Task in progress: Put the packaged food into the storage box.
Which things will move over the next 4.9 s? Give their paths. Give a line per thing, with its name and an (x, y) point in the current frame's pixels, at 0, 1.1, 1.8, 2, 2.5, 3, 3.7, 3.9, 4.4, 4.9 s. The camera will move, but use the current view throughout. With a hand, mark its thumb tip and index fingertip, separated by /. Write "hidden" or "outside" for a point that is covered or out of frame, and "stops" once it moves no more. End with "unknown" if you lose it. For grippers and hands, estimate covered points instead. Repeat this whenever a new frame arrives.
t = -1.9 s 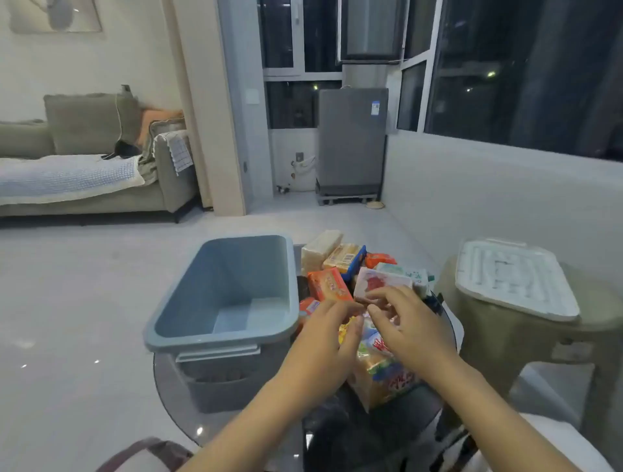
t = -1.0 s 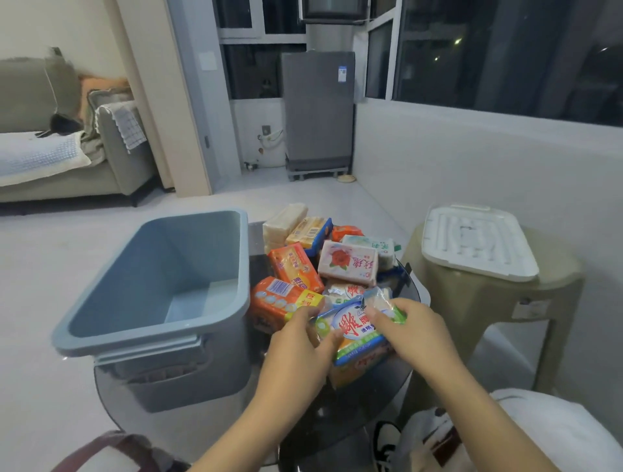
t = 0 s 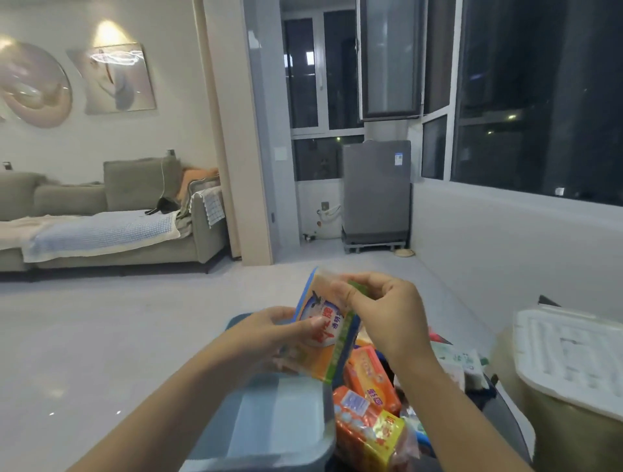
yellow soap pack with blue-green wrapper: (323, 326) (302, 379) (295, 366) stops
white soap pack in clear wrap: (355, 314) (355, 314) (355, 314) (355, 314) (355, 314) (362, 307) (360, 310) (361, 309) (359, 290) (309, 288)
left hand: (332, 327)/(324, 325) (300, 371)/(303, 395) (304, 318)/(291, 352) (316, 294)/(319, 319) (374, 301)/(372, 312) (363, 309)/(344, 309) (365, 308)/(353, 305) (358, 312)/(350, 301) (364, 281)/(343, 266) (327, 279)/(316, 276)
right hand: (334, 282)/(338, 276) (314, 339)/(314, 319) (324, 342)/(324, 324) (355, 336)/(349, 326) (407, 342)/(395, 334) (399, 325)/(392, 316) (389, 324)/(385, 313) (387, 322)/(384, 312) (362, 292)/(371, 283) (322, 297)/(339, 272)

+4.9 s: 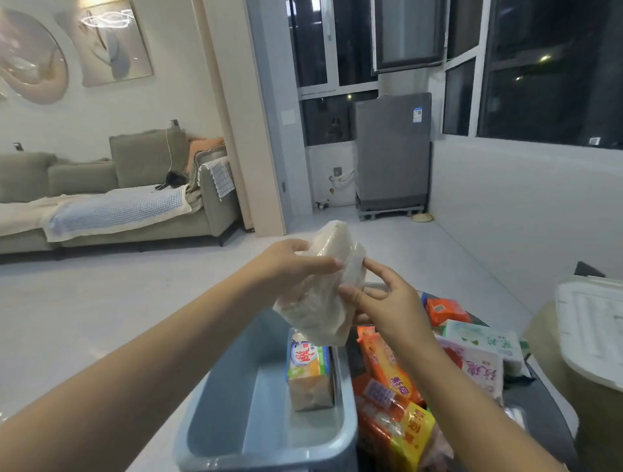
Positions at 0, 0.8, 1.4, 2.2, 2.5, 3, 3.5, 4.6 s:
white soap pack in clear wrap: (323, 284) (263, 354) (260, 371) (271, 385) (269, 400) stops
pink rose soap pack bunched with a green-white pack: (474, 368) (474, 368) (474, 368) (474, 368) (474, 368) (474, 368) (462, 363) (489, 333)
left hand: (345, 266)/(331, 260) (289, 321)/(268, 323) (279, 340)/(265, 345) (290, 332)/(264, 332) (301, 307)/(294, 306) (392, 305)/(386, 310) (438, 325)/(426, 329) (457, 310)/(458, 323)
right hand: (339, 287)/(358, 254) (294, 334)/(301, 309) (313, 344)/(298, 332) (314, 347)/(299, 337) (332, 338)/(323, 314) (426, 333)/(417, 318) (461, 352)/(465, 333) (500, 320)/(504, 319)

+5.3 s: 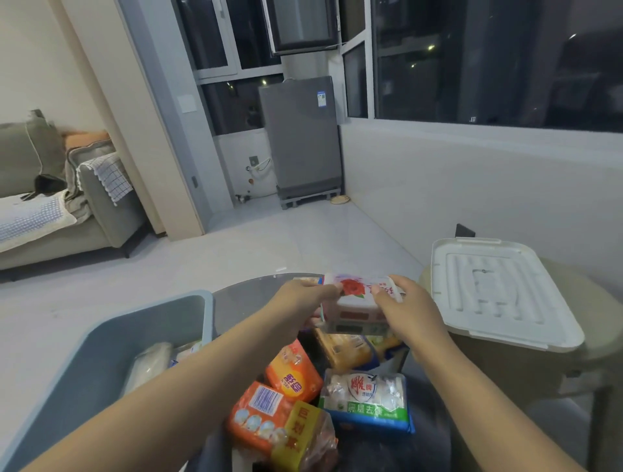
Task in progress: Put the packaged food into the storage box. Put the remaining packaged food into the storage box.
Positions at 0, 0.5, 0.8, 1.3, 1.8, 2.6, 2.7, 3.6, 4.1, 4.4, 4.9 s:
pink rose soap pack bunched with a green-white pack: (358, 300) (245, 297) (156, 326) (118, 363) (116, 355) (102, 376) (106, 375) (114, 364) stops
left hand: (341, 289)/(337, 300) (235, 274)/(238, 287) (160, 298)/(170, 309) (127, 335)/(151, 343) (132, 346)/(146, 359) (109, 384)/(124, 377) (117, 375)/(126, 367) (155, 365)/(151, 371) (253, 338)/(255, 315) (269, 337)/(265, 323) (276, 384)/(271, 358)
right hand: (376, 283)/(387, 267) (283, 271)/(300, 242) (212, 274)/(228, 245) (176, 301)/(187, 277) (167, 336)/(181, 304) (175, 360)/(178, 320) (171, 367)/(174, 322) (188, 365)/(180, 337) (281, 348)/(272, 344) (302, 345)/(305, 333) (283, 392)/(292, 400)

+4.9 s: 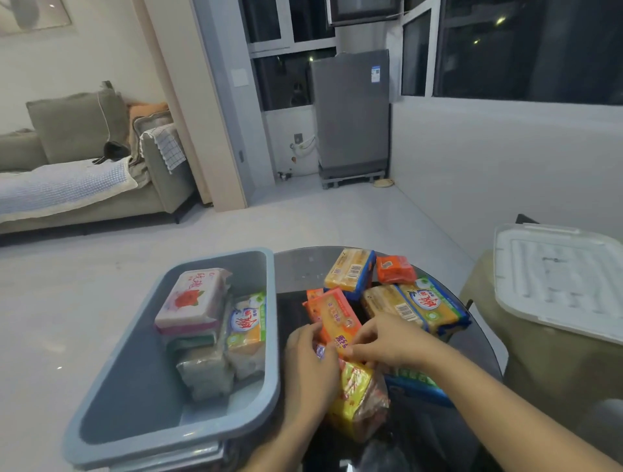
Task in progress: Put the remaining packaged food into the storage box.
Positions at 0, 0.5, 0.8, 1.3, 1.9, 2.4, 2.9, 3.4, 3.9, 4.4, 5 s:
orange multipack with yellow band: (354, 394) (357, 401) (383, 401) (394, 338) (299, 301) (214, 342) (237, 370) (250, 373) (244, 378) (251, 373) (251, 373)
orange wrapped soap bars: (334, 316) (334, 316) (334, 316) (334, 316) (334, 316) (334, 316) (334, 316) (334, 316) (334, 316) (334, 316) (345, 332)
left hand: (331, 341)/(325, 317) (324, 343)/(321, 316) (353, 353)/(337, 316) (367, 332)/(336, 299) (277, 278)/(288, 278) (208, 299)/(226, 308) (230, 341)/(241, 354) (250, 376)/(251, 374) (252, 339)/(250, 369) (306, 310)/(325, 295) (346, 339)/(353, 316)
right hand: (338, 348)/(345, 357) (342, 362)/(350, 373) (363, 356)/(377, 369) (416, 311)/(430, 333) (316, 271)/(321, 288) (220, 308)/(233, 321) (237, 340)/(242, 340) (235, 350)/(234, 330) (244, 341)/(241, 326) (335, 314)/(329, 292) (371, 327)/(368, 313)

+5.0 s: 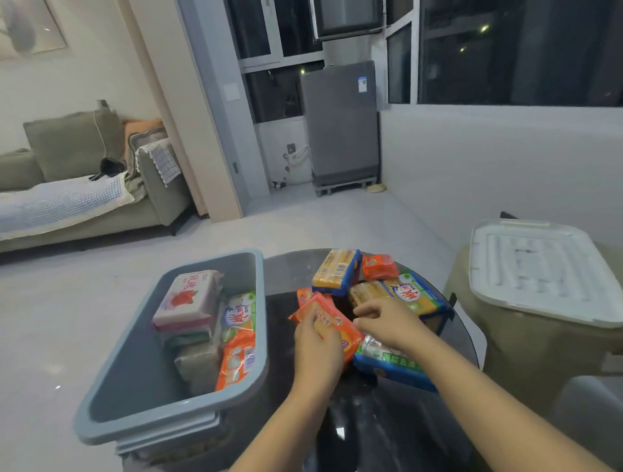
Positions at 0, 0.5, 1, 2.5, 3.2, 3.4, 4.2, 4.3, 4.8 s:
orange wrapped soap bars: (329, 323) (327, 325) (339, 295) (384, 268) (380, 279) (372, 257) (169, 290) (156, 306) (161, 359)
left hand: (329, 329)/(336, 308) (323, 328)/(313, 311) (334, 291)/(319, 265) (376, 269)/(379, 262) (372, 275)/(371, 267) (363, 254)/(357, 238) (166, 271)/(168, 253) (152, 284)/(160, 266) (143, 332)/(149, 321)
right hand: (353, 318)/(351, 306) (332, 315)/(332, 309) (347, 285)/(344, 281) (390, 273)/(394, 259) (389, 271)/(389, 261) (383, 253)/(384, 239) (177, 264)/(203, 253) (161, 272)/(184, 273) (159, 341)/(176, 352)

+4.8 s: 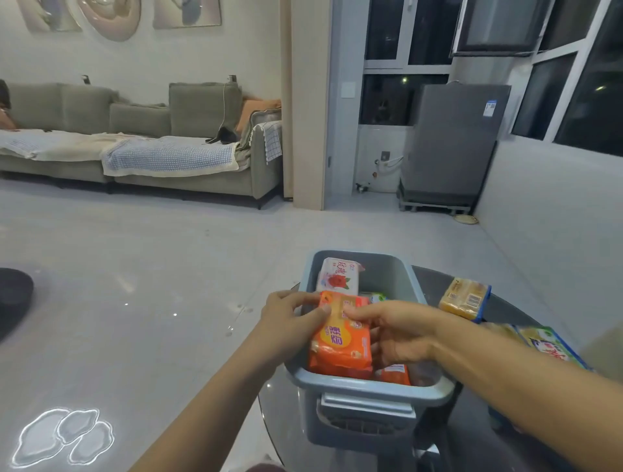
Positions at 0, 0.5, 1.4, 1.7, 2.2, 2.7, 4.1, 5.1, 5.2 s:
orange wrapped soap bars: (343, 334) (336, 350) (335, 365) (331, 362) (331, 366) (331, 367) (336, 364) stops
white soap pack with green-blue stripe: (550, 420) (550, 420) (550, 420) (550, 420) (550, 420) (550, 420) (550, 420) (543, 401) (544, 381)
left hand: (330, 304)/(324, 294) (325, 327)/(299, 276) (335, 323)/(324, 293) (334, 321)/(321, 295) (332, 322)/(321, 303) (330, 317)/(321, 304) (536, 327)/(521, 303) (513, 376)/(508, 349) (513, 360)/(507, 332)
right hand: (338, 317)/(341, 330) (338, 353)/(341, 358) (325, 341)/(348, 365) (337, 368)/(345, 366) (320, 371)/(347, 368) (321, 375)/(352, 367) (531, 338)/(522, 332) (536, 381)/(541, 397) (544, 365)/(543, 382)

